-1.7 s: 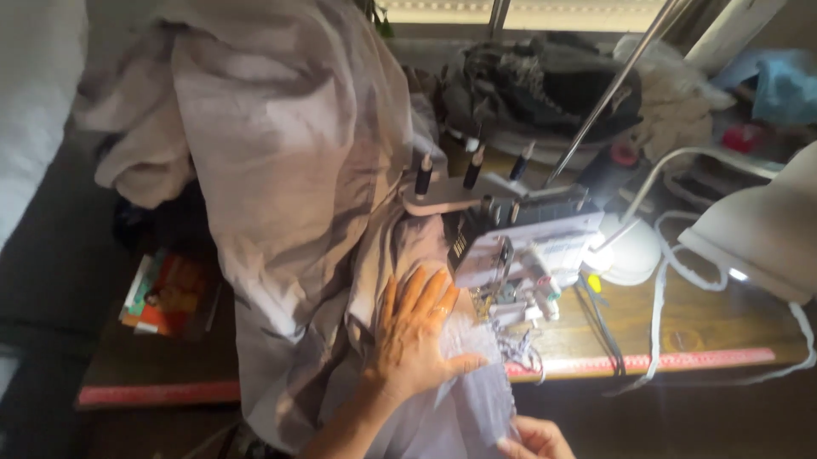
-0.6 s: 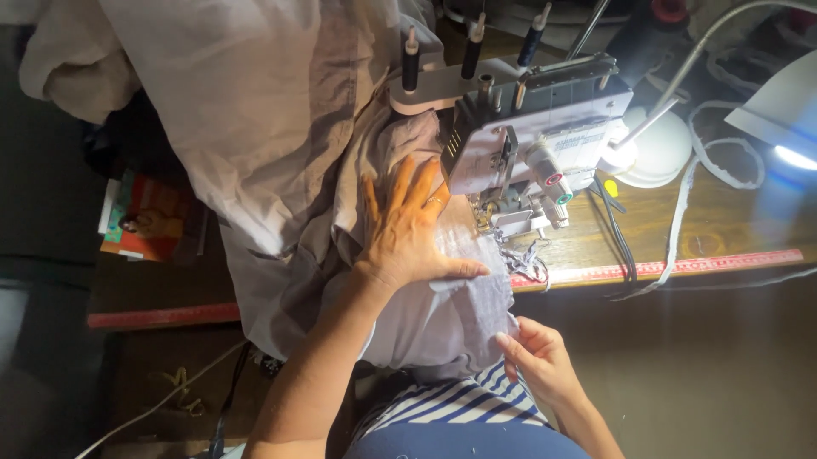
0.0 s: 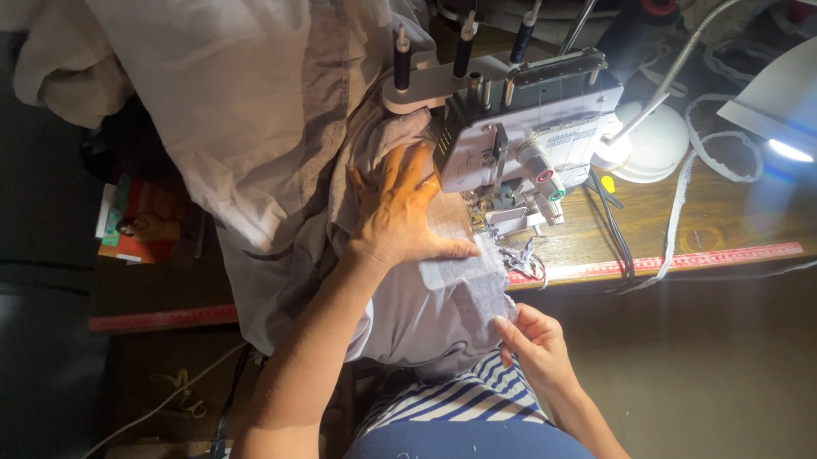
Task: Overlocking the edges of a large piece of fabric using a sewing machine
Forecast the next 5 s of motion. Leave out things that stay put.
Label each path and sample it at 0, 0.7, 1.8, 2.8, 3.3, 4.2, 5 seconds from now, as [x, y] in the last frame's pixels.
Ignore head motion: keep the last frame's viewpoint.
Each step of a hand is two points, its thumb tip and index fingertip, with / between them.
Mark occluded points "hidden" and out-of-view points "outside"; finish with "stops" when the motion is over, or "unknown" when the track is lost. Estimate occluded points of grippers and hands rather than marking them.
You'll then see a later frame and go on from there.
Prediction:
large pale grey fabric: [306, 159] [309, 155] [301, 156] [303, 161] [321, 174] stops
left hand: [480, 253]/[444, 178] [474, 236]/[434, 167] [425, 143]/[439, 122] [427, 116]/[416, 70] [486, 275]/[448, 190] [480, 265]/[450, 180] [470, 244]/[447, 155]
right hand: [498, 322]/[495, 330] [505, 305]/[500, 313] [500, 302]/[497, 306] [491, 318]/[483, 313] [493, 342]/[490, 351] [490, 336]/[496, 324] [485, 320]/[484, 322]

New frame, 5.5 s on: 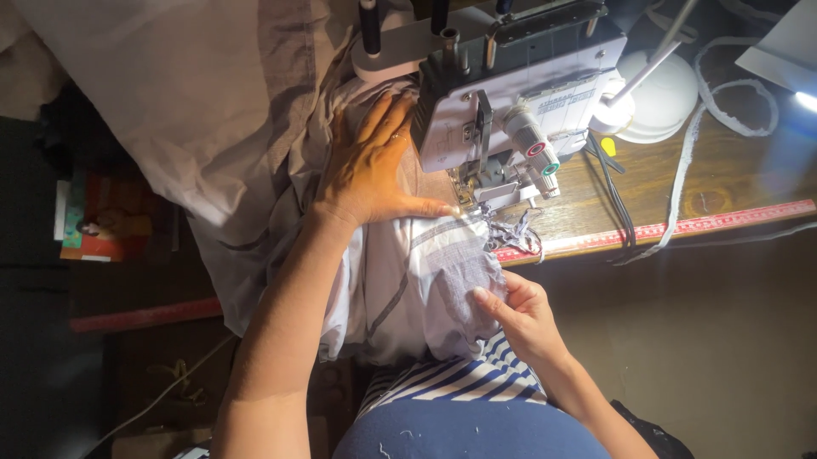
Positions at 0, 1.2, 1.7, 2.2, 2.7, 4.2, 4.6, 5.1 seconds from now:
large pale grey fabric: [294, 153] [288, 142] [284, 144] [304, 161] [274, 172] [291, 171] [291, 168] [287, 159]
left hand: [455, 214]/[420, 110] [443, 185]/[417, 86] [428, 172]/[410, 72] [400, 252]/[382, 235] [373, 153]/[373, 138] [459, 230]/[432, 144] [451, 210]/[415, 154] [419, 160]/[413, 145]
right hand: [473, 292]/[474, 294] [486, 262]/[482, 265] [494, 253]/[492, 261] [471, 276]/[471, 275] [477, 265]/[475, 265] [467, 290]/[467, 289] [486, 284]/[479, 289] [485, 270]/[477, 281]

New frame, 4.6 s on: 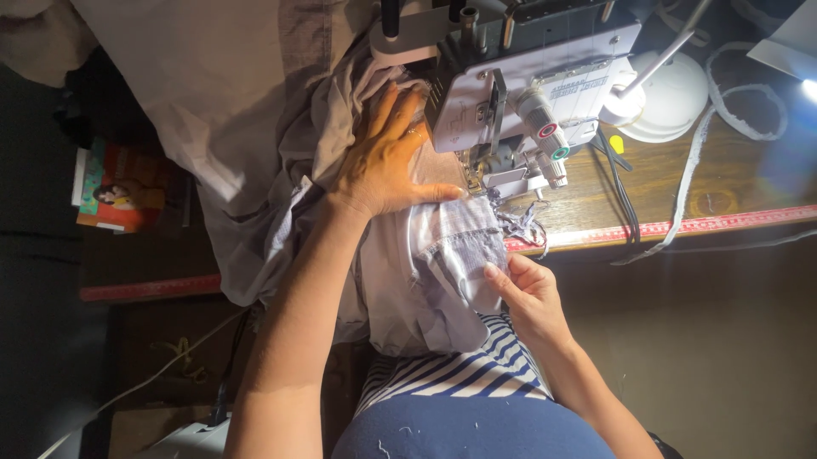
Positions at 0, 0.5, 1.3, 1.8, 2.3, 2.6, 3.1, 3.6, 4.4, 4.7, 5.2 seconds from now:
left hand: [458, 196]/[426, 141] [429, 146]/[424, 132] [420, 115]/[433, 79] [419, 100]/[427, 67] [474, 216]/[446, 163] [477, 230]/[445, 146] [469, 232]/[441, 136] [462, 220]/[436, 121] [448, 198]/[431, 92] [443, 188]/[428, 87] [443, 174]/[420, 73]
right hand: [490, 270]/[483, 276] [489, 256]/[481, 268] [488, 245]/[478, 261] [497, 248]/[493, 251] [506, 243]/[501, 243] [475, 270]/[479, 261] [495, 268]/[495, 267] [488, 258]/[490, 252] [479, 269]/[480, 268] [472, 284]/[477, 276] [469, 292]/[496, 265]

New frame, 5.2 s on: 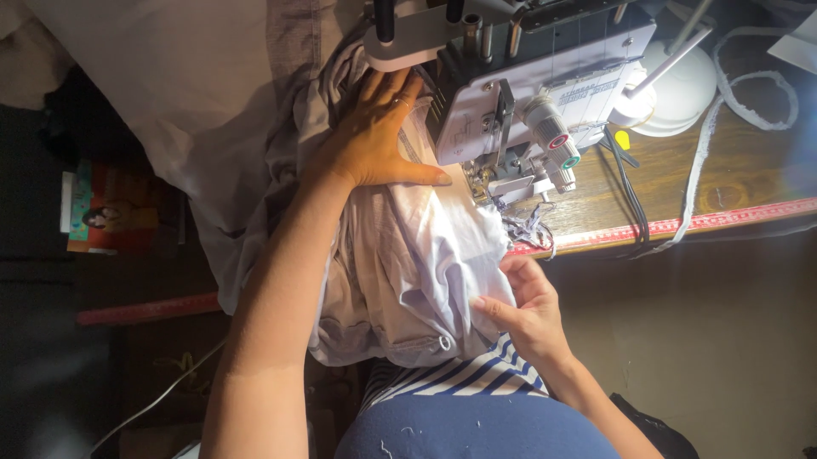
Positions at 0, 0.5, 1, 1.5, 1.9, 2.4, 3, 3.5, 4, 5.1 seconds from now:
large pale grey fabric: [291, 153] [283, 151] [278, 149] [304, 159] [307, 164] [306, 167] [306, 167] [301, 162] [312, 179] [300, 175]
left hand: [446, 182]/[418, 76] [435, 168]/[417, 54] [424, 134]/[409, 49] [490, 238]/[454, 169] [496, 252]/[440, 159] [493, 252]/[438, 146] [491, 251]/[433, 134] [469, 236]/[433, 116] [452, 252]/[440, 206] [472, 251]/[417, 146]
right hand: [477, 301]/[503, 272] [496, 298]/[509, 279] [486, 296]/[494, 276] [494, 273]/[505, 252] [508, 266]/[521, 244] [527, 248]/[530, 230] [524, 245]/[534, 218] [499, 279]/[524, 250] [486, 285]/[494, 268] [498, 270]/[506, 250]

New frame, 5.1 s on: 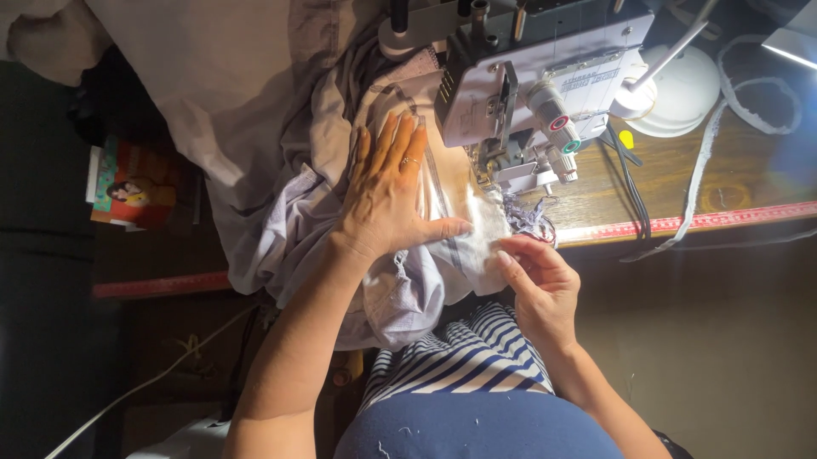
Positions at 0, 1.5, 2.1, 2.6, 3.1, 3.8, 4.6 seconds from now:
large pale grey fabric: [313, 153] [303, 150] [296, 152] [310, 151] [311, 157] [311, 150] [309, 146]
left hand: [474, 231]/[425, 130] [456, 190]/[408, 88] [456, 172]/[401, 75] [458, 170]/[430, 112] [485, 239]/[450, 136] [469, 217]/[443, 129] [465, 197]/[435, 104]
right hand: [499, 254]/[507, 235] [482, 277]/[496, 246] [496, 278]/[493, 287] [515, 257]/[505, 258] [492, 269]/[490, 266] [503, 292]/[494, 274] [493, 278]/[495, 286]

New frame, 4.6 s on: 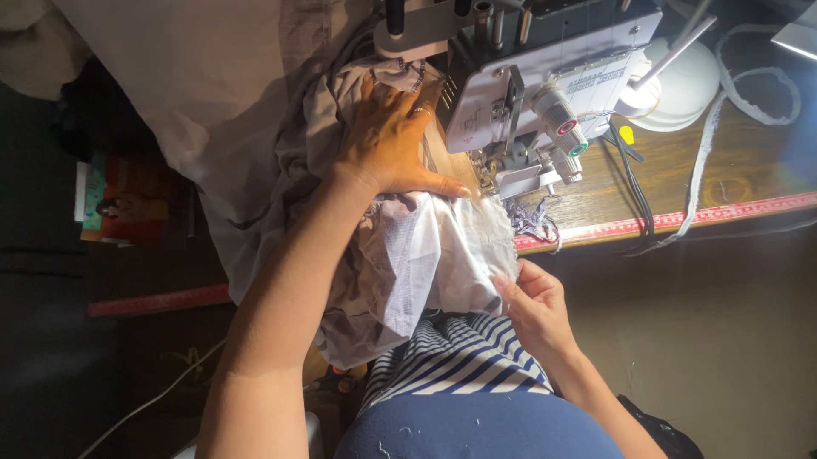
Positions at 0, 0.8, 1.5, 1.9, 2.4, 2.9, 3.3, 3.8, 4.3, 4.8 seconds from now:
left hand: [466, 200]/[432, 104] [459, 176]/[438, 62] [215, 216]/[178, 209] [243, 123]/[253, 106] [471, 235]/[458, 166] [481, 241]/[453, 156] [483, 237]/[456, 153] [483, 238]/[458, 146] [483, 229]/[447, 138] [477, 219]/[456, 142]
right hand: [498, 281]/[499, 289] [513, 254]/[505, 252] [494, 301]/[486, 290] [505, 313]/[489, 302] [511, 310]/[493, 300] [516, 300]/[504, 300] [514, 283]/[508, 292] [514, 274]/[509, 281] [491, 308]/[488, 305] [522, 282]/[510, 285]

